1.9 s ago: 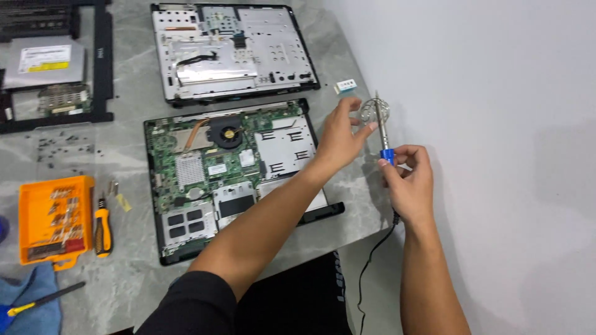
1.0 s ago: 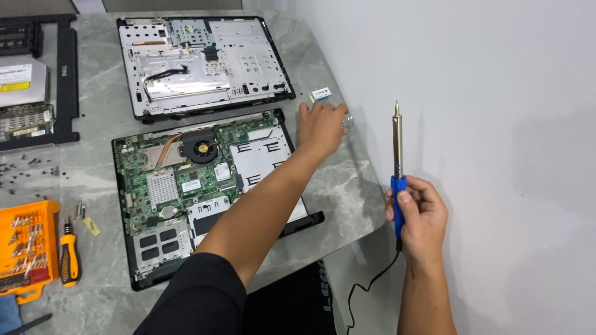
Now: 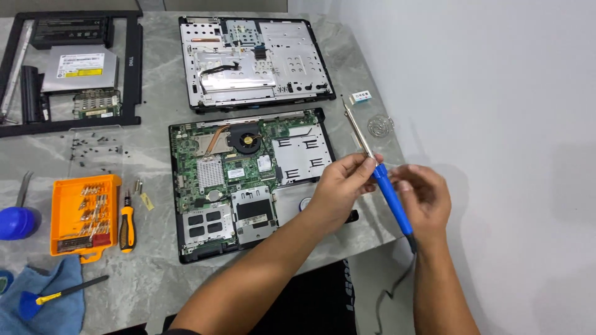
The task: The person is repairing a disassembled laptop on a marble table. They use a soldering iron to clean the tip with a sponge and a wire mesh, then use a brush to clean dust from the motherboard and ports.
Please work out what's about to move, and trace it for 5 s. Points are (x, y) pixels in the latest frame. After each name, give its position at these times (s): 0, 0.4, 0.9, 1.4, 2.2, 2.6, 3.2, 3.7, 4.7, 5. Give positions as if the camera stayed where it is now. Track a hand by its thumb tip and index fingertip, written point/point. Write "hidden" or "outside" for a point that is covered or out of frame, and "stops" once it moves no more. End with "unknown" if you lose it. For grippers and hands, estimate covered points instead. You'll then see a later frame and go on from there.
blue-handled soldering iron: (380, 173) (394, 178) (420, 155) (402, 146) (397, 130) (394, 130) (399, 129) (396, 148) (381, 164) (379, 166)
left hand: (373, 158)/(380, 160) (385, 169)/(361, 170) (396, 224)/(385, 202) (353, 302)/(364, 291) (336, 289)/(338, 287) (337, 288)/(337, 287) (336, 289)/(338, 287) (347, 279)/(350, 253) (382, 212)/(385, 209) (382, 214)/(384, 212)
right hand: (401, 182)/(410, 166) (388, 197)/(400, 195) (429, 174)/(440, 169) (414, 145)/(423, 141) (413, 123)/(419, 120) (409, 123)/(416, 120) (413, 125)/(423, 123) (385, 171)/(382, 166) (387, 157)/(411, 127) (368, 137)/(383, 118)

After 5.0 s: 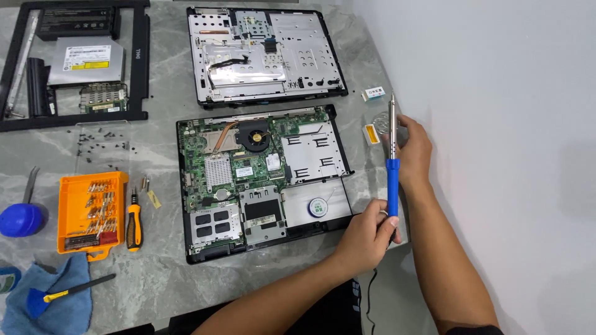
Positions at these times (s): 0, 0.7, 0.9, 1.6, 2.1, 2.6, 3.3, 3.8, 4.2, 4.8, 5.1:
blue-handled soldering iron: (393, 167) (399, 166) (404, 164) (408, 186) (411, 190) (408, 180) (408, 177) (409, 175) (410, 173) stops
left hand: (395, 217)/(396, 215) (401, 213)/(402, 212) (404, 210)/(402, 206) (413, 224)/(415, 212) (377, 132)/(396, 109) (378, 136)/(393, 122) (375, 136)/(391, 124) (375, 134)/(397, 110) (377, 128)/(401, 98) (377, 131)/(396, 85) (379, 130)/(396, 85)
right hand: (382, 135)/(398, 116) (412, 142)/(416, 137) (401, 180)/(403, 178) (400, 200)/(410, 203) (409, 208)/(414, 209) (408, 198)/(412, 200) (410, 194)/(407, 194) (407, 189)/(412, 183) (413, 185)/(412, 179) stops

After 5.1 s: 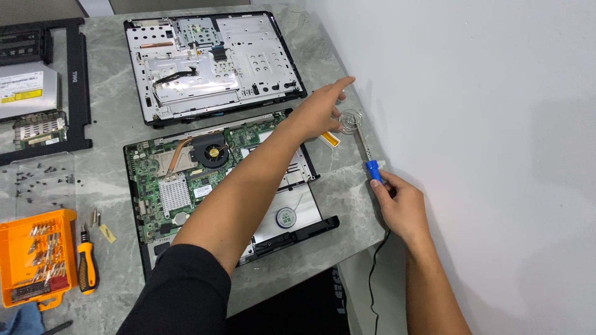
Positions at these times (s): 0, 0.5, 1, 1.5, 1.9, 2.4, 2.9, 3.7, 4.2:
blue-handled soldering iron: (372, 167) (368, 168) (365, 168) (362, 167) (362, 169) stops
small blue solder spool: (286, 218) (286, 218) (286, 218) (286, 218) (286, 218) (286, 218) (286, 218) (282, 219) (309, 205)
small brush with blue bristles: (58, 328) (58, 328) (58, 328) (58, 328) (58, 328) (58, 328) (58, 328) (58, 328) outside
blue microfiber cloth: (21, 320) (21, 320) (21, 320) (21, 320) (21, 320) (21, 320) (21, 320) (21, 320) outside
left hand: (338, 130)/(349, 82) (319, 131)/(326, 90) (314, 139)/(318, 120) (337, 134)/(340, 124) (307, 263)/(299, 260) (165, 285)/(159, 273) (199, 299)/(182, 260) (186, 294)/(168, 280) outside/(22, 332)
right hand: (374, 180)/(378, 173) (375, 182)/(376, 176) (369, 182)/(373, 173) (369, 180)/(372, 171) (364, 187)/(374, 168) (363, 189)/(378, 169) (362, 190)/(377, 166) (273, 226)/(282, 212) (301, 205)/(312, 195)

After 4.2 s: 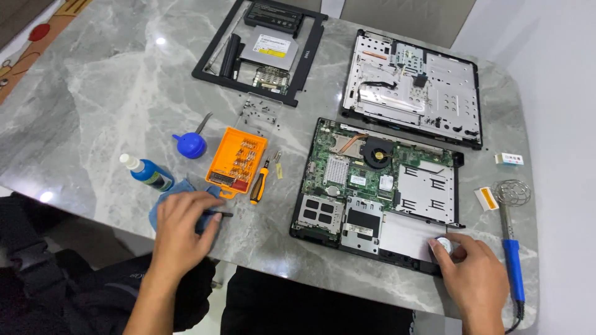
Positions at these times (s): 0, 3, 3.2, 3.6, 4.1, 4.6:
small brush with blue bristles: (210, 213) (203, 201) (217, 205) (241, 213) (254, 215) (243, 219)
blue microfiber cloth: (182, 205) (210, 216) (225, 212) (235, 219) (243, 215) (234, 225)
left hand: (219, 216)/(221, 203) (201, 203)/(202, 199) (220, 205)/(220, 201) (241, 217)/(239, 206) (268, 219)/(258, 195) (249, 226)/(247, 209)

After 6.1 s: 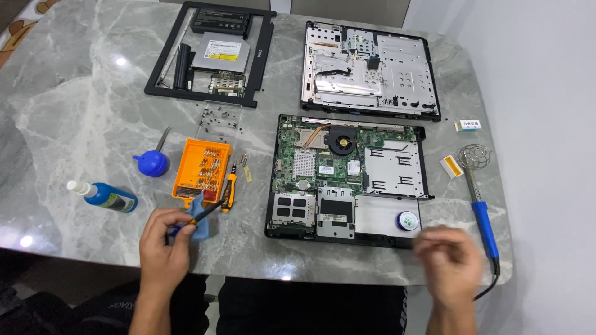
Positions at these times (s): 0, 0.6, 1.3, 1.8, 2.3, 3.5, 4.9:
small brush with blue bristles: (194, 221) (379, 173) (354, 140) (255, 119) (311, 128) (300, 121) (292, 113)
blue microfiber cloth: (194, 221) (358, 185) (195, 160) (157, 213) (164, 200) (161, 212) (161, 212)
laptop base with green motherboard: (346, 181) (346, 181) (346, 181) (346, 181) (346, 181) (346, 181) (355, 193)
left hand: (192, 223)/(192, 220) (352, 188)/(349, 161) (173, 161)/(171, 152) (158, 210)/(132, 198) (172, 193)/(152, 195) (271, 229)/(275, 221) (289, 243)/(290, 225)
right hand: (424, 246)/(422, 238) (364, 169)/(352, 179) (353, 134)/(350, 129) (253, 117)/(253, 103) (308, 132)/(307, 126) (292, 121)/(291, 116) (286, 121)/(284, 118)

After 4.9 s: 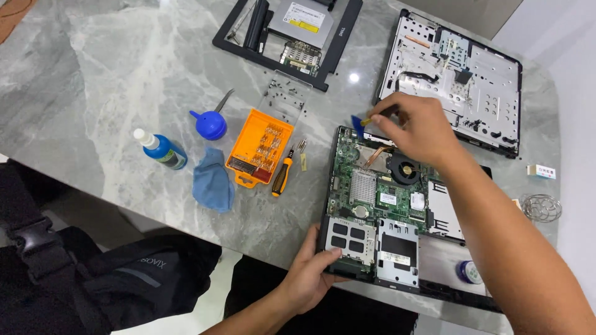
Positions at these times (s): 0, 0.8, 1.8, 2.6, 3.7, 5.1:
small brush with blue bristles: (382, 115) (488, 111) (415, 155) (568, 158) (415, 172) hidden
laptop base with green motherboard: (413, 214) (425, 206) (440, 193) (476, 155) (501, 127) (493, 125)
left hand: (339, 249)/(339, 229) (332, 266)/(333, 234) (343, 258)/(344, 226) (345, 237)/(348, 197) (366, 209)/(367, 172) (367, 211)/(364, 172)
right hand: (372, 121)/(369, 117) (502, 104)/(510, 103) (426, 163)/(423, 163) outside/(571, 154) (439, 199)/(435, 191) (595, 197)/(564, 181)

